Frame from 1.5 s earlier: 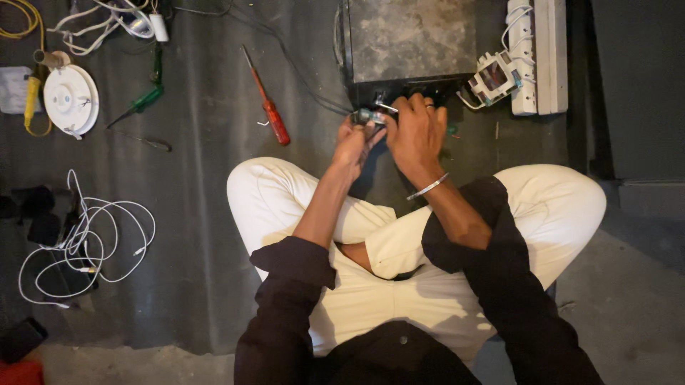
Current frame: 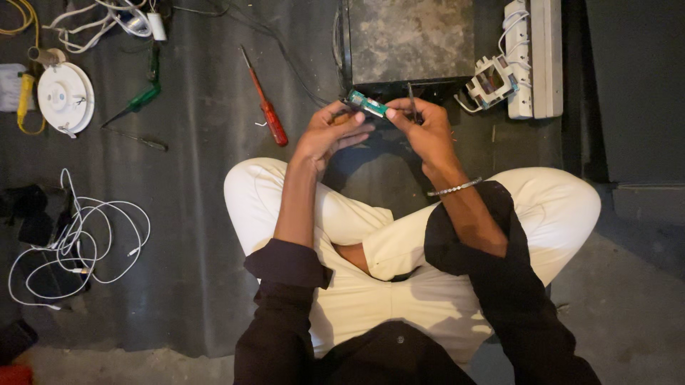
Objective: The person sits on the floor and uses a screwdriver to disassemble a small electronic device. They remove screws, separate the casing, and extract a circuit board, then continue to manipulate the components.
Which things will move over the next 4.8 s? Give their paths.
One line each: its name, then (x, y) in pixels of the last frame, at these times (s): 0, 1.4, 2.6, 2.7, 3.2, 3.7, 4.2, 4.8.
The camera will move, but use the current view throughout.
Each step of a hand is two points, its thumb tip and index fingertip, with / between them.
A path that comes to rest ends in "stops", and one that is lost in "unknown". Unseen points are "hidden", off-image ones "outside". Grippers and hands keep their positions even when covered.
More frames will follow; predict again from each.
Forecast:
green-handled screwdriver with steel shaft: (415, 114) (426, 120) (429, 120) (429, 126) (428, 126) (427, 125) (412, 133) (408, 126)
left hand: (361, 117)/(364, 108) (362, 111)/(348, 87) (357, 112)/(344, 79) (358, 111)/(343, 76) (355, 112)/(343, 85) (360, 114)/(351, 86) (358, 110)/(353, 97) (373, 114)/(357, 98)
right hand: (388, 114)/(387, 109) (395, 106)/(396, 92) (395, 103)/(399, 86) (392, 110)/(402, 80) (387, 112)/(395, 84) (385, 114)/(395, 87) (371, 124)/(377, 99) (383, 112)/(372, 106)

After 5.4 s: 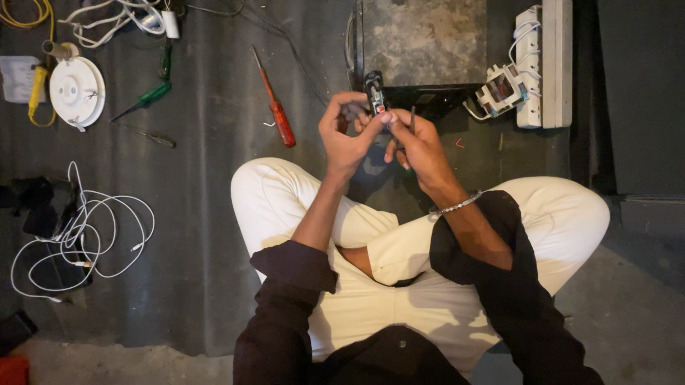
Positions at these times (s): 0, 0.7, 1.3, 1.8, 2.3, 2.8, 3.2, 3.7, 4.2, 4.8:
small black audio module with green circuit board: (377, 96) (375, 97) (372, 108) (361, 113) (355, 112) stops
green-handled screwdriver with steel shaft: (412, 128) (407, 129) (402, 129) (400, 124) (394, 128) (396, 126) (397, 127) (404, 129) stops
left hand: (386, 115)/(368, 99) (382, 111)/(366, 89) (356, 98)/(377, 82) (361, 101)/(367, 77) (354, 100)/(359, 79) (357, 102)/(359, 79) (361, 103)/(360, 81) stops
right hand: (393, 118)/(378, 120) (389, 118)/(374, 123) (383, 126)/(371, 134) (393, 132)/(396, 111) (391, 134)/(385, 112) (396, 134)/(389, 114) (399, 128)/(390, 118) (409, 136)/(396, 113) (402, 138)/(403, 129) (409, 125)/(401, 135)

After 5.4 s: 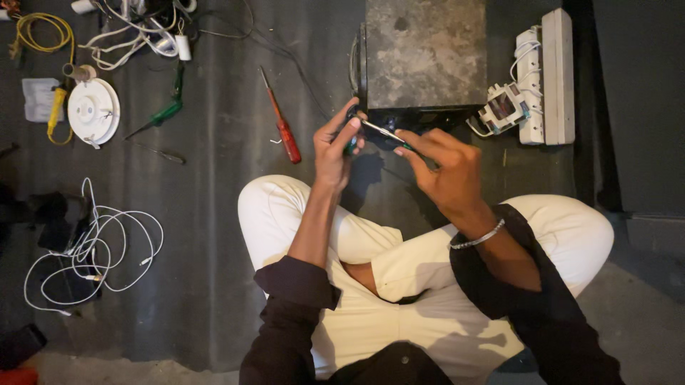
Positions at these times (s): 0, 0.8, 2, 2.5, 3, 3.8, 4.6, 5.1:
green-handled screwdriver with steel shaft: (402, 142) (399, 141) (401, 138) (401, 137) (401, 136) (403, 135) (402, 135) (409, 128)
right hand: (398, 151)/(401, 131) (400, 144)/(406, 139) (398, 149)/(408, 130) (403, 146)/(409, 132) (398, 145)/(409, 131) (398, 144)/(414, 124) (399, 141)/(407, 129) (407, 134)/(410, 122)

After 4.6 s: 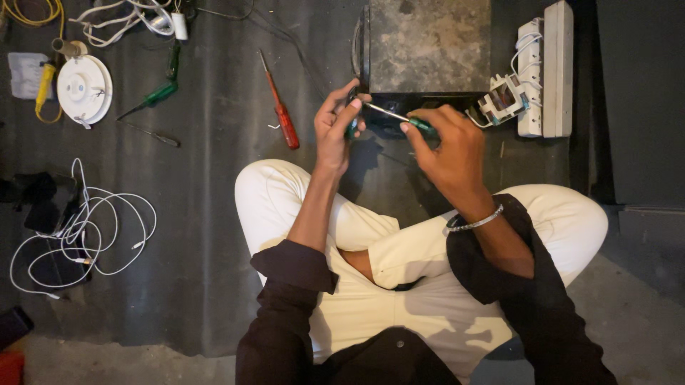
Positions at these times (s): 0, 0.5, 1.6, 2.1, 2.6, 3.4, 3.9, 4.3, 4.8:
small black audio module with green circuit board: (352, 114) (353, 114) (362, 113) (365, 115) (362, 111) (368, 114) (332, 101) stops
green-handled screwdriver with steel shaft: (407, 120) (414, 113) (405, 120) (406, 123) (415, 123) (429, 114) (407, 123) (401, 126) (401, 126)
left hand: (356, 103)/(356, 81) (359, 103)/(359, 82) (357, 98)/(374, 81) (358, 105)/(377, 82) (357, 114)/(358, 87) (394, 127)/(393, 105) (360, 100)/(352, 82) stops
right hand: (404, 126)/(413, 113) (412, 119)/(415, 107) (404, 124)/(403, 108) (387, 128)/(390, 126) (383, 144)/(391, 124) (396, 128)/(407, 118) (398, 126)/(400, 106) (397, 132)/(396, 111) (398, 133)/(397, 114)

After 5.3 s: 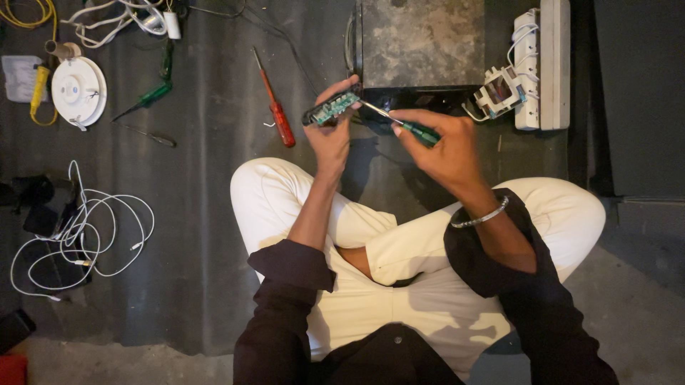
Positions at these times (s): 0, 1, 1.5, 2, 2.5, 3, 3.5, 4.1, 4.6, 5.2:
right hand: (396, 130)/(395, 111) (402, 122)/(395, 116) (395, 128)/(396, 110) (397, 129)/(398, 110) (398, 125)/(395, 112) (413, 134)/(395, 111) (398, 121)/(405, 116) (400, 121)/(407, 125) (390, 134)/(402, 111) (397, 120)/(405, 119)

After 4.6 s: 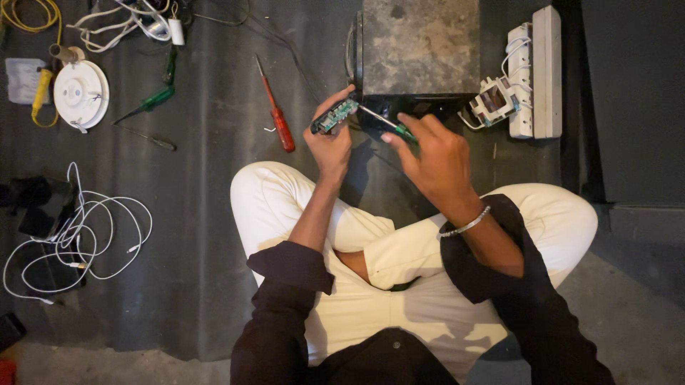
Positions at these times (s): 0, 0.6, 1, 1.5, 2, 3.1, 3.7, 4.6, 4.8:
small black audio module with green circuit board: (335, 117) (336, 116) (335, 116) (334, 116) (333, 115) (336, 114) (338, 110) (378, 117) (378, 117)
green-handled screwdriver with steel shaft: (397, 128) (397, 128) (397, 128) (397, 128) (397, 127) (398, 128) (401, 118) (418, 117) (416, 118)
left hand: (348, 111)/(348, 92) (349, 112)/(348, 93) (348, 112)/(349, 92) (349, 109)/(347, 93) (347, 113)/(344, 91) (349, 110)/(347, 91) (362, 109)/(353, 91) (393, 138)/(388, 123) (393, 139)/(390, 116)
right hand: (390, 141)/(401, 119) (396, 128)/(404, 127) (389, 140)/(401, 116) (394, 138)/(398, 119) (393, 139)/(399, 119) (394, 134)/(406, 126) (401, 121)/(405, 114) stops

